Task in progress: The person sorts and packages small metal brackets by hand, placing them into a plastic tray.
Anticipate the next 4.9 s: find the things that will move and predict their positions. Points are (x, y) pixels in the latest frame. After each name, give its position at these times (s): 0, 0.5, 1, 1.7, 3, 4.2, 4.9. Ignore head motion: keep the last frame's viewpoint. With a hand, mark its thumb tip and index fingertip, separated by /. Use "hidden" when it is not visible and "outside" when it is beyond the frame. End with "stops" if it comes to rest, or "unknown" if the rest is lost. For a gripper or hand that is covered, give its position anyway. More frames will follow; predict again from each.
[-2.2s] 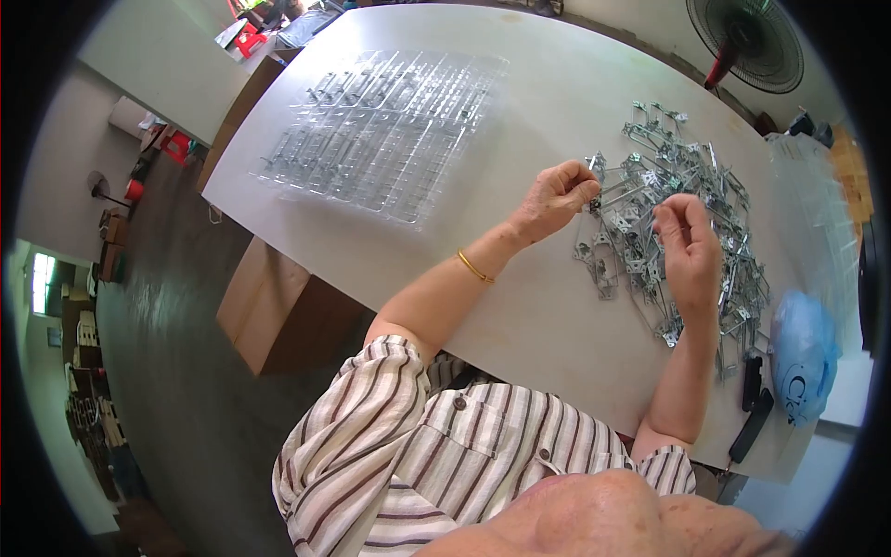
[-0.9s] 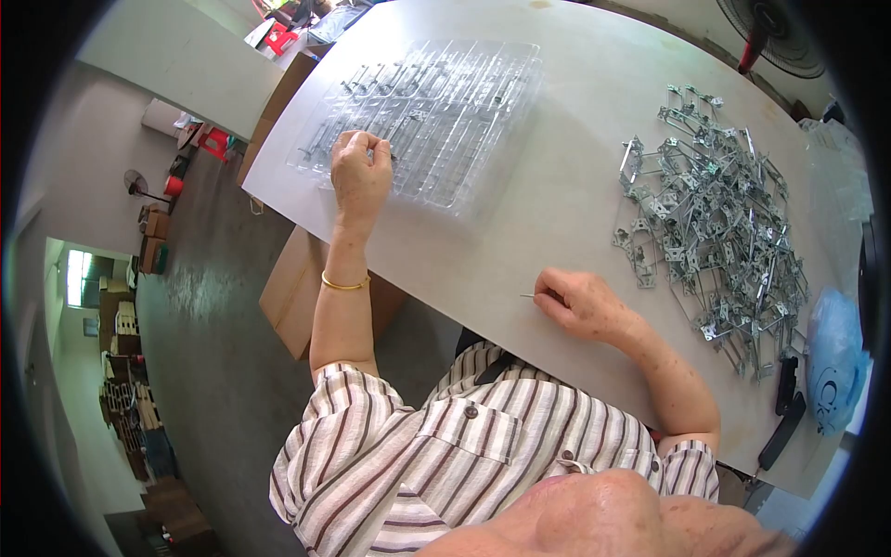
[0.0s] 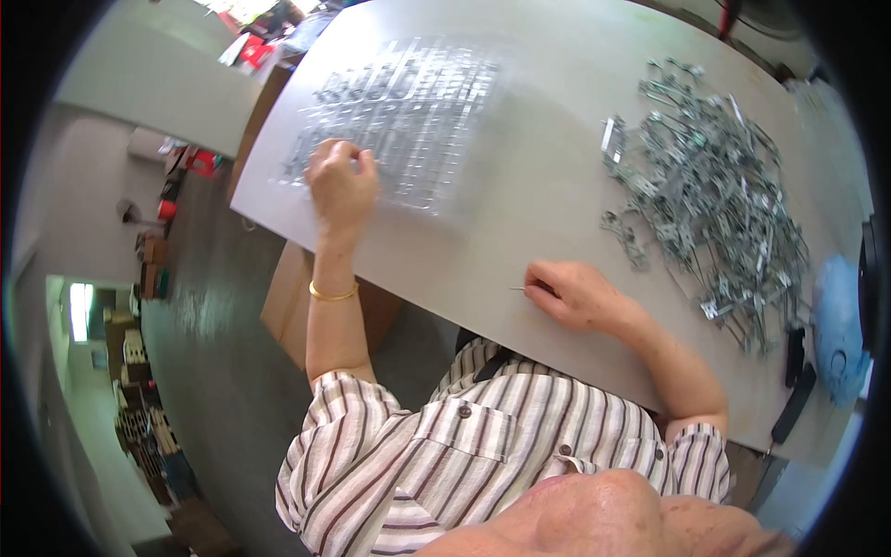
small metal bracket: (611, 143) (611, 143) (605, 139) (611, 142) (594, 197) (586, 184) (593, 189)
thin metal pin tool: (519, 288) (518, 301) (511, 294) (514, 292) (641, 181) (644, 176) (631, 179)
left hand: (363, 154)/(357, 157) (592, 164)/(588, 160) (607, 134)/(593, 139) (612, 137)/(611, 143) (599, 181)/(604, 192) (585, 167)/(588, 184) (590, 172)/(595, 185)
right hand: (533, 293)/(536, 287) (533, 303)/(537, 302) (526, 299)/(530, 298) (527, 297)/(531, 292) (645, 190)/(646, 178) (657, 174)/(655, 188) (643, 194)/(644, 198)

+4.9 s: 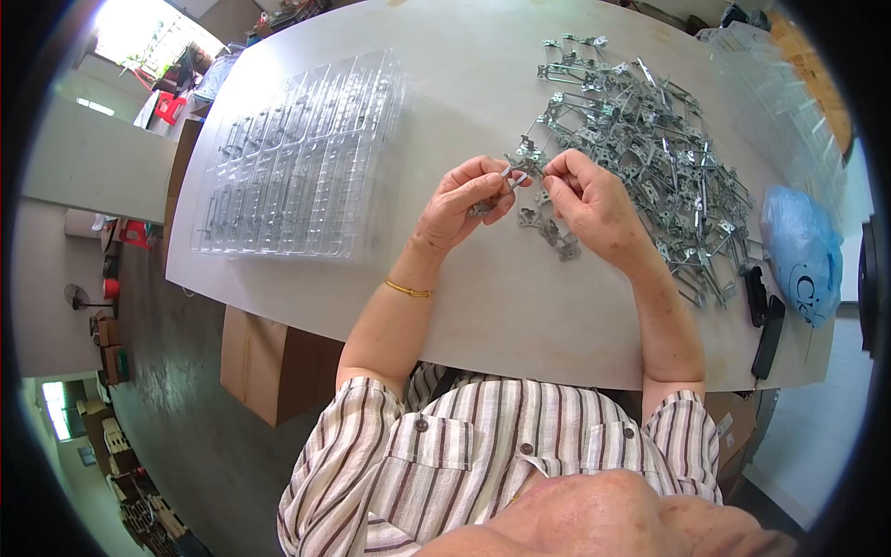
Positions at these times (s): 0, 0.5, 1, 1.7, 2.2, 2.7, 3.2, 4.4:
small metal bracket: (500, 189) (499, 190) (509, 206) (497, 187) (510, 194) (507, 192) (509, 181) (509, 191)
thin metal pin tool: (537, 170) (545, 173) (550, 194) (546, 166) (540, 173) (548, 173) (561, 168) (536, 169)
left hand: (493, 173)/(501, 185) (499, 178)/(506, 189) (507, 197)/(512, 212) (491, 170)/(502, 180) (507, 183)/(512, 195) (506, 179)/(513, 190) (456, 152)/(514, 152) (497, 173)/(526, 178)

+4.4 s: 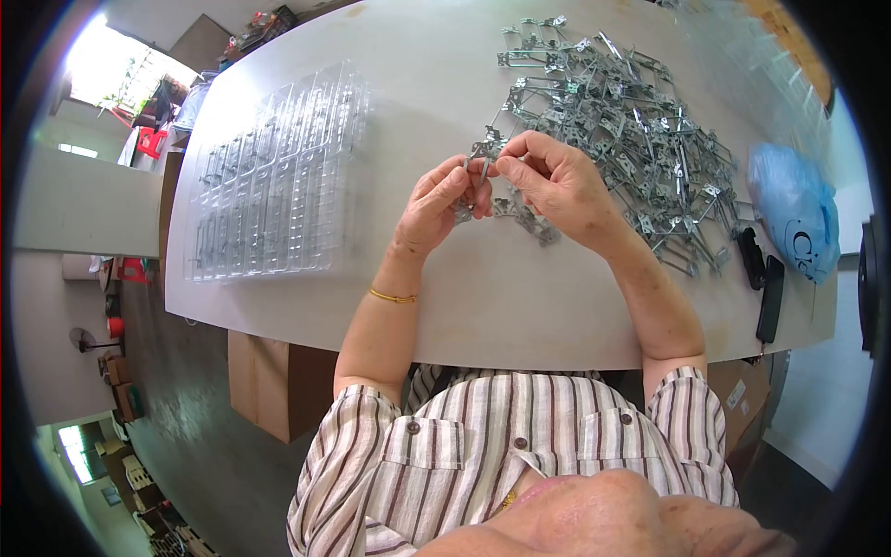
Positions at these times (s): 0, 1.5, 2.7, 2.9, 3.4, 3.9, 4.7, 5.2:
small metal bracket: (473, 184) (496, 197) (503, 216) (496, 211) (460, 194) (453, 187) (481, 192) (500, 209)
thin metal pin tool: (496, 157) hidden hidden hidden hidden (501, 163) (507, 173) (510, 161)
left hand: (458, 168)/(490, 168) (497, 200)/(502, 193) (506, 221)/(507, 215) (493, 208)/(500, 208) (461, 172)/(488, 188) (446, 163)/(480, 178) (475, 189)/(493, 196) (493, 211)/(504, 211)

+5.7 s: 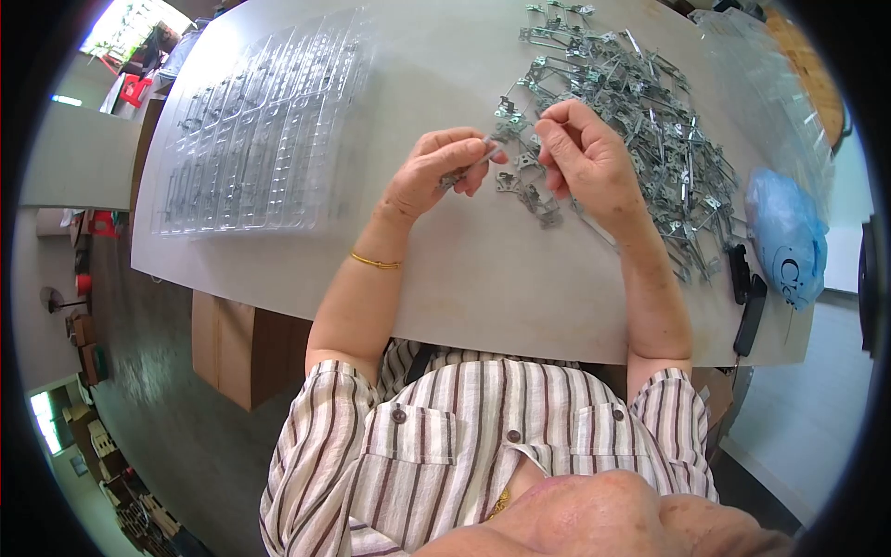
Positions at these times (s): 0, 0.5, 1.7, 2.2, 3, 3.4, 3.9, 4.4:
thin metal pin tool: (524, 138) (516, 139) hidden (666, 97) (703, 105) (704, 106) (702, 104) (695, 104)
right hand: (542, 125)/(540, 135) (523, 149)/(518, 154) unknown

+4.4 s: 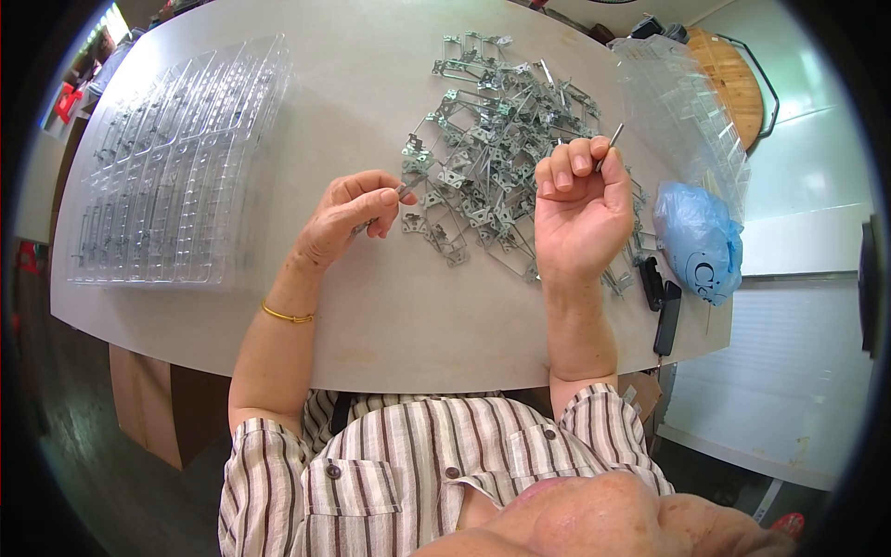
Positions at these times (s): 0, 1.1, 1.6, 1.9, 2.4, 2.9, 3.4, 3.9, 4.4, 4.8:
small metal bracket: (386, 206) (391, 219) (393, 180) (384, 169) (391, 209) (392, 204) (408, 192) (415, 204) (402, 218) (387, 195)
thin metal pin tool: (613, 141) (420, 193) (443, 154) (432, 160) (424, 181) (427, 183) (425, 185) (423, 188) (466, 192) (426, 179)
left hand: (392, 190)/(408, 200) (397, 190)/(417, 217) (342, 151)/(413, 145) (360, 184)/(402, 146) (378, 175)/(421, 188) (385, 179)/(424, 192) (404, 195)/(402, 221) (414, 205)/(423, 215) (411, 201)/(435, 212) (379, 169)/(417, 183)
right hand: (616, 151)/(601, 158) (429, 197)/(427, 197) (449, 168)/(447, 165) (439, 166)/(432, 174) (436, 190)/(438, 188) (441, 192)/(445, 192) (438, 196)/(440, 184) (434, 193)/(433, 202) (465, 160)/(458, 174) (439, 187)/(435, 192)

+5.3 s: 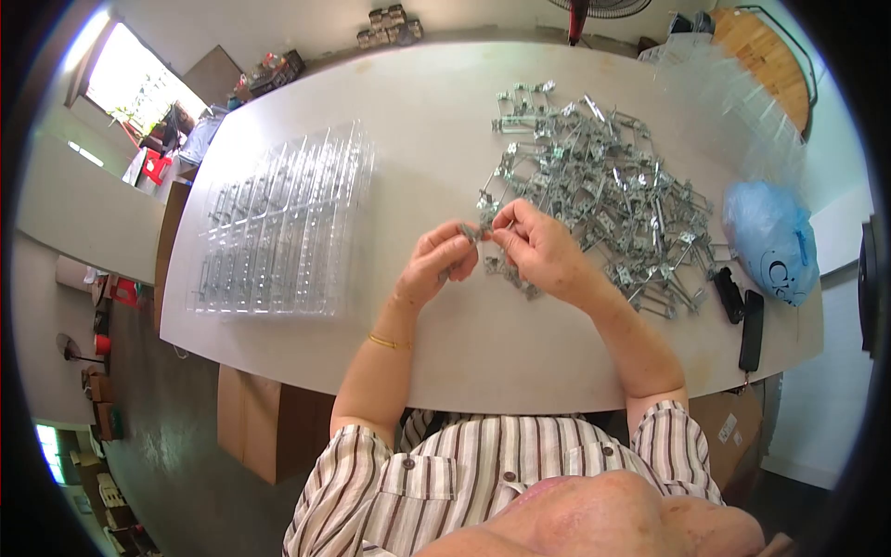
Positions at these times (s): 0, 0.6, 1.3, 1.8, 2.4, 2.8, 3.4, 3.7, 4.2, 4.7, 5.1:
small metal bracket: (465, 242) (483, 266) (469, 251) (469, 249) (459, 250) (472, 249) (474, 238) (465, 245) (480, 235) (471, 226) (465, 235)
thin metal pin tool: (487, 233) (496, 251) (489, 233) (488, 237) (485, 230) (484, 235) (487, 237) (492, 238) (495, 213) (479, 220) (465, 238)
left hand: (461, 237)/(484, 237) (475, 263)/(492, 266) (467, 236)/(470, 255) (466, 235)/(479, 250) (453, 223)/(478, 233) (470, 237)/(475, 251) (469, 239)/(479, 247) (464, 235)/(477, 245) (472, 245)/(489, 235) (463, 235)/(466, 222) (467, 230)/(467, 224)
right hand: (499, 233)/(499, 232) (496, 235)/(498, 250) (494, 234)/(500, 238) (497, 238)/(499, 244) (493, 233)/(499, 231) (489, 236)/(497, 243) (493, 239)/(494, 247) (502, 242)/(504, 248) (499, 218)/(491, 216) (488, 230)/(485, 222) (477, 244)/(473, 234)

